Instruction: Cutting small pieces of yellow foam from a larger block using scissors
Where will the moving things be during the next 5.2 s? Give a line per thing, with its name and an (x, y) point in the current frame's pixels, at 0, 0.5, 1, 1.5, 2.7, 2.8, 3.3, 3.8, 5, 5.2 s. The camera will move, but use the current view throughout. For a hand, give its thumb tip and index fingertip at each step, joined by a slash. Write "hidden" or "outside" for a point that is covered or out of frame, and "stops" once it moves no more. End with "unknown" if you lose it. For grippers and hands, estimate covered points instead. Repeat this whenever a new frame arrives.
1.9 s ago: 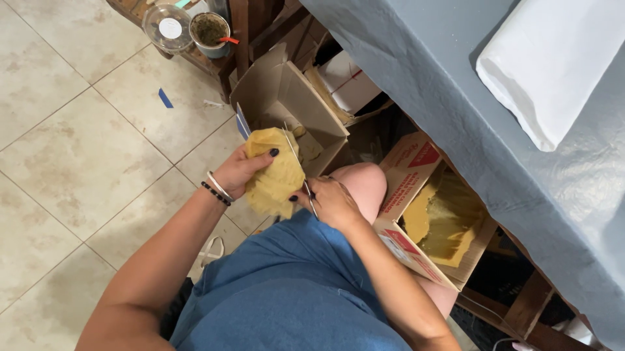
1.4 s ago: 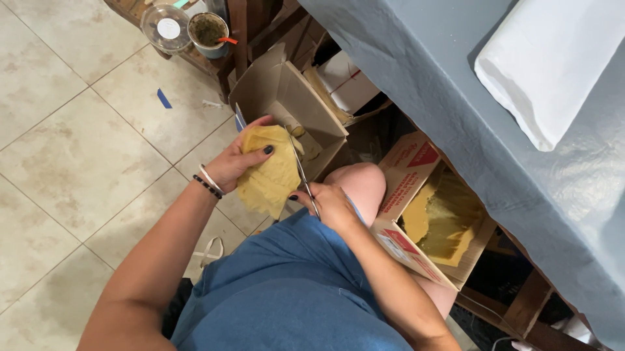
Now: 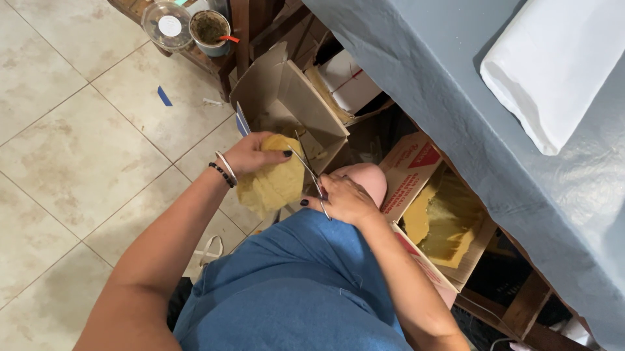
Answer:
yellow foam piece: (272, 177) (276, 176) (267, 168) (270, 175) (288, 159) (312, 170) (380, 216) (382, 224) (241, 155) (228, 162)
metal scissors: (314, 177) (311, 172) (312, 176) (305, 174) (404, 250) (412, 245) (445, 249) (444, 257) (309, 203) (283, 195)
plain brown cardboard box: (289, 115) (289, 115) (289, 115) (289, 115) (289, 115) (289, 115) (293, 131) (280, 134) (275, 139) (275, 139)
left hand: (289, 159)/(287, 145) (293, 160)/(290, 152) (279, 162)/(281, 141) (286, 168)/(287, 150) (275, 156)/(276, 141) (291, 165)/(294, 141) (297, 170)/(305, 151) (270, 194)/(269, 197) (275, 177)/(264, 162) (265, 180)/(253, 166)
right hand: (304, 198)/(321, 194) (306, 190)/(323, 194) (303, 198)/(320, 192) (298, 195)/(317, 196) (377, 279)/(387, 273) (388, 275)/(398, 274) (407, 257)/(413, 255) (409, 262)/(416, 277) (296, 227)/(314, 219) (273, 221)/(294, 218)

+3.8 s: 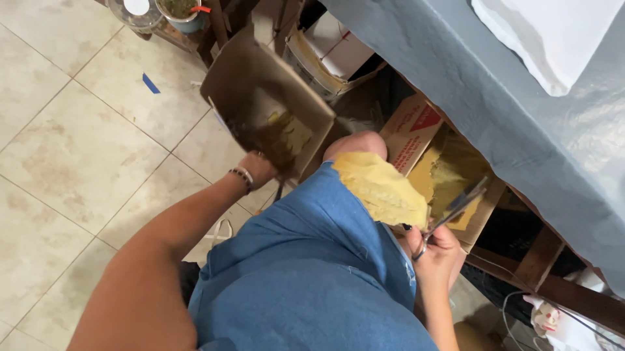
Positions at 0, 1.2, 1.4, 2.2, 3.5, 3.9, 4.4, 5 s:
yellow foam piece: (381, 189) (220, 131) (207, 140) (214, 142) (220, 149) (210, 145) (224, 146) (222, 145)
metal scissors: (447, 216) (299, 175) (271, 169) (269, 179) (275, 176) (272, 178) (275, 170) (277, 173)
plain brown cardboard box: (269, 107) (254, 108) stops
left hand: (266, 171)/(266, 175) (258, 151)/(247, 137) (248, 155)/(236, 142) (236, 150)/(230, 146) (261, 178)/(243, 153) (245, 166)/(228, 147) (264, 175)/(247, 152) (260, 167)/(249, 149)
right hand: (411, 225)/(419, 239) (287, 201)/(306, 191) (263, 197)/(286, 192) (259, 198)/(261, 217) (264, 197)/(278, 204) (262, 197)/(274, 209) (266, 194)/(284, 202) (265, 197)/(277, 200)

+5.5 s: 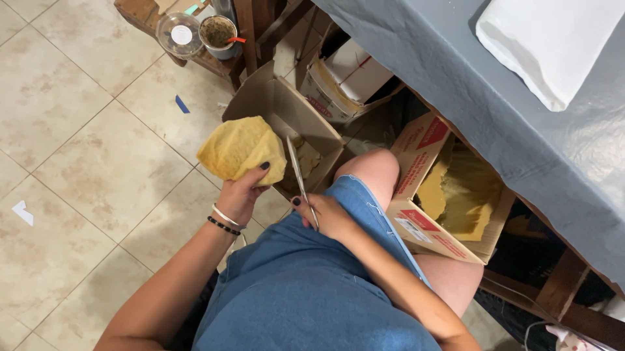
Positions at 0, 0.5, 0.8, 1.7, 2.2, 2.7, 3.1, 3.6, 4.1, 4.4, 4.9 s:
yellow foam piece: (242, 150) (259, 156) (253, 151) (254, 155) (261, 166) (255, 159) (265, 167) (267, 163) (269, 167) (268, 171) (257, 162)
left hand: (271, 166)/(259, 154) (288, 174)/(278, 163) (279, 168)/(269, 157) (277, 175)/(269, 165) (274, 195)/(273, 174) (264, 175)/(261, 152) (280, 188)/(277, 165) (261, 157)/(267, 157) (270, 168)/(267, 157) (274, 174)/(266, 160) (260, 163)/(254, 154)

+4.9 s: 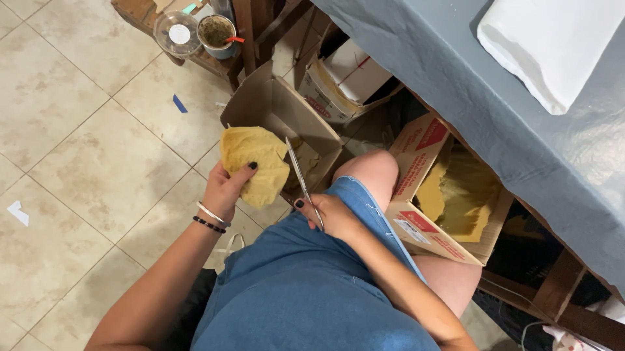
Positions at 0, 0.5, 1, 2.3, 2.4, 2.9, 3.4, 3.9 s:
yellow foam piece: (255, 164) (269, 173) (262, 177) (275, 189) (278, 188) (266, 189) (260, 192) (270, 207)
left hand: (257, 165)/(252, 155) (276, 176)/(271, 166) (264, 160)/(250, 142) (291, 178)/(287, 156) (290, 176)/(285, 159) (280, 173)/(275, 162) (270, 178)/(265, 147) (286, 185)/(287, 178)
right hand: (296, 200)/(309, 219) (289, 202)/(301, 218) (290, 207)/(305, 222) (300, 221)/(317, 206) (296, 214)/(316, 209) (291, 211)/(308, 219) (300, 215)/(314, 226) (295, 223)/(318, 211)

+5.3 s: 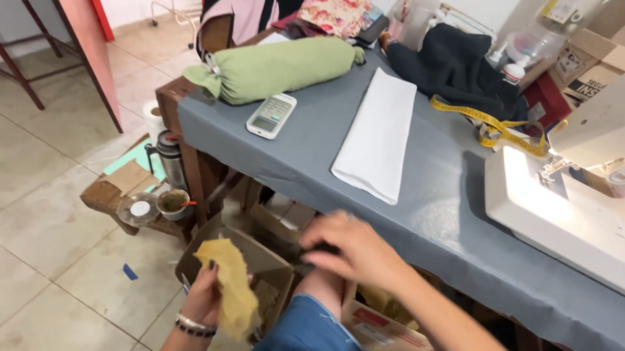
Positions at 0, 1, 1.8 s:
white remote control: (271, 115) (299, 127) outside
left hand: (221, 267)/(235, 255) (218, 279)/(230, 272) (228, 287)/(225, 283)
right hand: (305, 259)/(303, 247) (315, 154)/(322, 118) outside

